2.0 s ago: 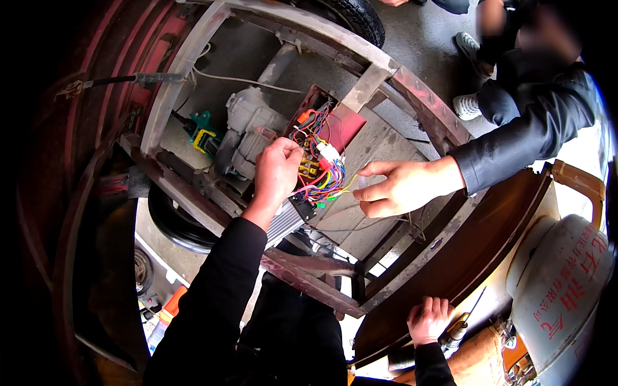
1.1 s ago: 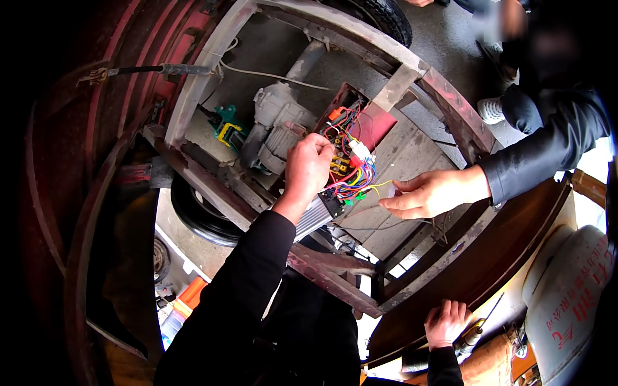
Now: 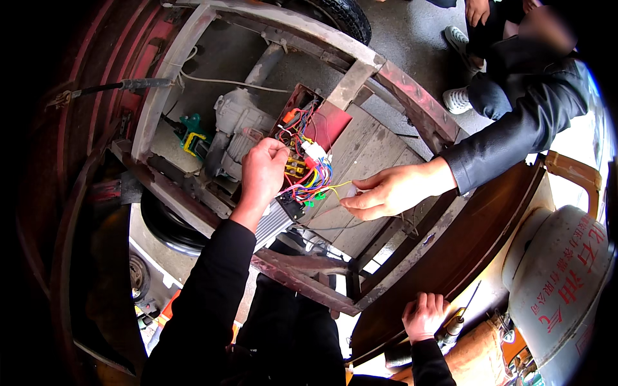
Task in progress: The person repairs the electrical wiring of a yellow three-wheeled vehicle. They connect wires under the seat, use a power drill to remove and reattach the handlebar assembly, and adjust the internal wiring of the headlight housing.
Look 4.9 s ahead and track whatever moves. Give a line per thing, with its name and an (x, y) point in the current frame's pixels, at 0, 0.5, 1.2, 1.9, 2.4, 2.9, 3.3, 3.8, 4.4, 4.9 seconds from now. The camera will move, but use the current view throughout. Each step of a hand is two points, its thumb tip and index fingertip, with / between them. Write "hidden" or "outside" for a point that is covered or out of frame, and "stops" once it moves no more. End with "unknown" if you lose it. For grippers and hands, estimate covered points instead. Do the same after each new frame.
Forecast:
thin yellow-green wire with metal terminal: (287, 151) (287, 151) (287, 151) (287, 151) (287, 151) (287, 151) (288, 151) (284, 151) (271, 174) (270, 168)
thin black wire with connector: hidden hidden hidden hidden hidden hidden hidden hidden (287, 130) (275, 136)
right hand: (417, 303)/(420, 300) (417, 303)/(420, 300) (416, 304)/(419, 302) (416, 303)/(419, 302) (417, 303)/(419, 302) (416, 304)/(420, 301) (417, 303)/(419, 302) (414, 304)/(417, 297) (297, 132)/(294, 120) (288, 139)/(291, 129)

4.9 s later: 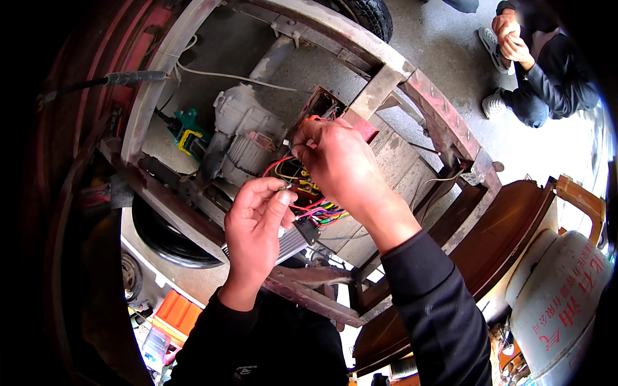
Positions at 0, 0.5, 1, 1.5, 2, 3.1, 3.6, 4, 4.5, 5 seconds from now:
thin yellow-green wire with metal terminal: (288, 187) (284, 172) (293, 169) (303, 169) (304, 167) (303, 167) (303, 169) (304, 167) (298, 163) (284, 159)
thin black wire with connector: (293, 147) (297, 150) (311, 164) (314, 166) (314, 166) (311, 164) (310, 166) (310, 163) (311, 158) hidden
left hand: (284, 191)/(282, 183) (281, 175)/(282, 168) (290, 172)/(289, 166) (297, 174)/(298, 166) (298, 171)/(298, 165) (298, 171)/(298, 165) (299, 173)/(299, 167) (299, 172)/(299, 169) (295, 172)/(297, 159) (297, 164)/(296, 158)
right hand: (308, 151)/(311, 139) (310, 158)/(312, 144) (328, 166)/(325, 162) (327, 170)/(326, 164) (327, 171)/(324, 164) (317, 165)/(318, 166) (316, 166)/(318, 165) (320, 166)/(319, 165) (318, 165)/(315, 161) (327, 173)/(329, 163)

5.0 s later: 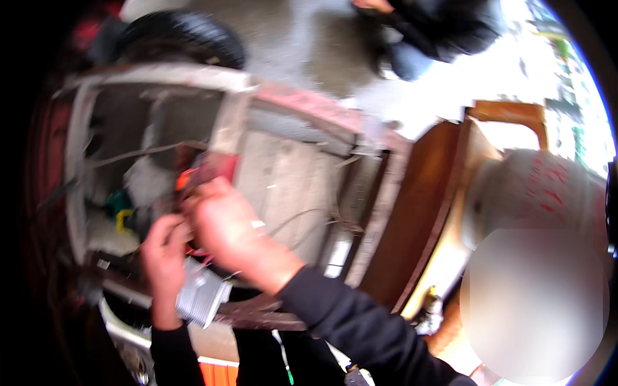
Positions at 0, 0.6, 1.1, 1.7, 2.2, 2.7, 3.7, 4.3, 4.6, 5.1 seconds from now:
thin yellow-green wire with metal terminal: (174, 223) (168, 221) (166, 228) (171, 230) hidden hidden hidden hidden (181, 233) (180, 229)
left hand: (181, 225)/(180, 219) (163, 218)/(166, 217) (167, 226)/(167, 226) (169, 227)/(170, 226) (148, 219)/(150, 212) (139, 216)/(140, 212) (140, 212)/(139, 206) (160, 223)/(160, 219) (176, 226)/(178, 226) (176, 224)/(178, 224)
right hand: (196, 225)/(194, 216) (390, 303)/(395, 300) (377, 291)/(384, 290) (375, 291)/(381, 290) (366, 291)/(369, 283) (358, 290)/(363, 281) (358, 291)/(363, 281) (364, 294)/(370, 285) (377, 291)/(384, 288) (377, 290)/(383, 288)

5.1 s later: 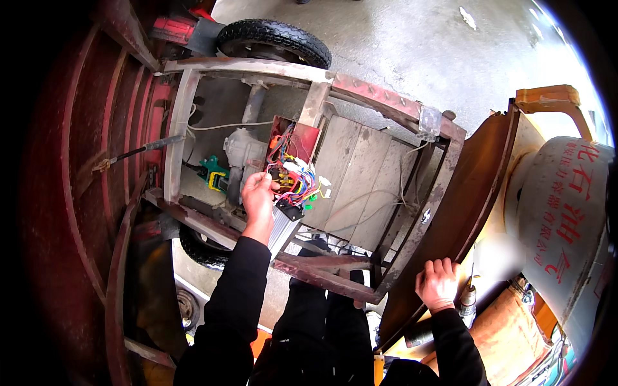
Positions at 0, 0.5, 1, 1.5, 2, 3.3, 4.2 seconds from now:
thin yellow-green wire with metal terminal: (270, 178) (271, 178) (272, 183) (257, 166) (297, 177) (301, 208) (323, 221)
left hand: (268, 174)/(270, 174) (268, 175)/(270, 175) (270, 182)/(271, 181) (256, 165)/(258, 166) (296, 177)/(297, 178) (303, 214)/(300, 205) (319, 222)/(321, 216)

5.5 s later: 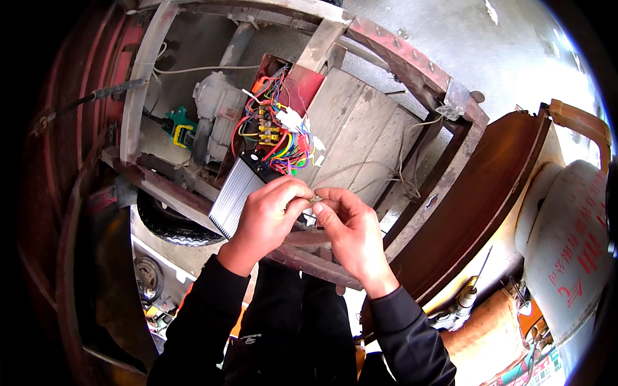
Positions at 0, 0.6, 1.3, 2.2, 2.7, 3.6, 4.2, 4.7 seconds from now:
red wire with white-sleeved tip: (248, 94) (248, 94) (248, 94) (247, 94) (212, 69) (221, 81) (232, 67) (216, 79)
left hand: (307, 200)/(305, 195) (308, 198)/(310, 192) (311, 201)/(312, 196) (261, 109)/(259, 106) (224, 78)/(224, 76) (226, 92)/(228, 90) (236, 84)/(238, 78) (227, 86)/(222, 87)
right hand: (320, 207)/(321, 199) (329, 205)/(329, 199) (324, 204)/(329, 204) (429, 262)/(431, 253) (423, 263)/(427, 262) (424, 262)/(428, 263) (421, 264)/(427, 264) (419, 262)/(424, 264)

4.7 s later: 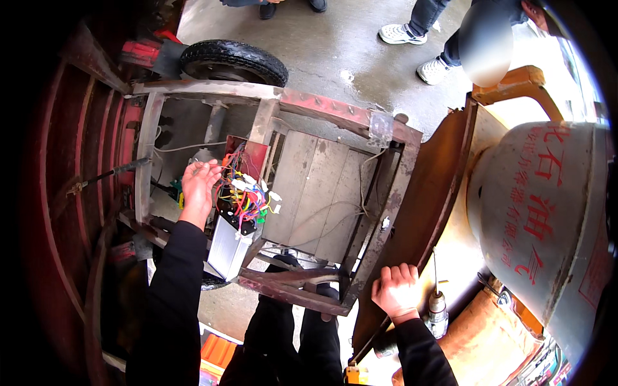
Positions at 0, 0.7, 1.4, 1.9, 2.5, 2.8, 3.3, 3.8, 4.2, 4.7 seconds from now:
left hand: (207, 163)/(204, 163) (256, 297)/(261, 312) outside outside outside outside (500, 381)/(497, 377) (526, 348)/(524, 346) (555, 324)/(553, 322) (574, 280)/(571, 279)
right hand: (383, 279)/(387, 280) (381, 279)/(386, 271) outside outside outside/(417, 385) outside (454, 381)/(451, 381) (495, 358)/(492, 358) (539, 317)/(537, 318) (568, 268)/(567, 268)

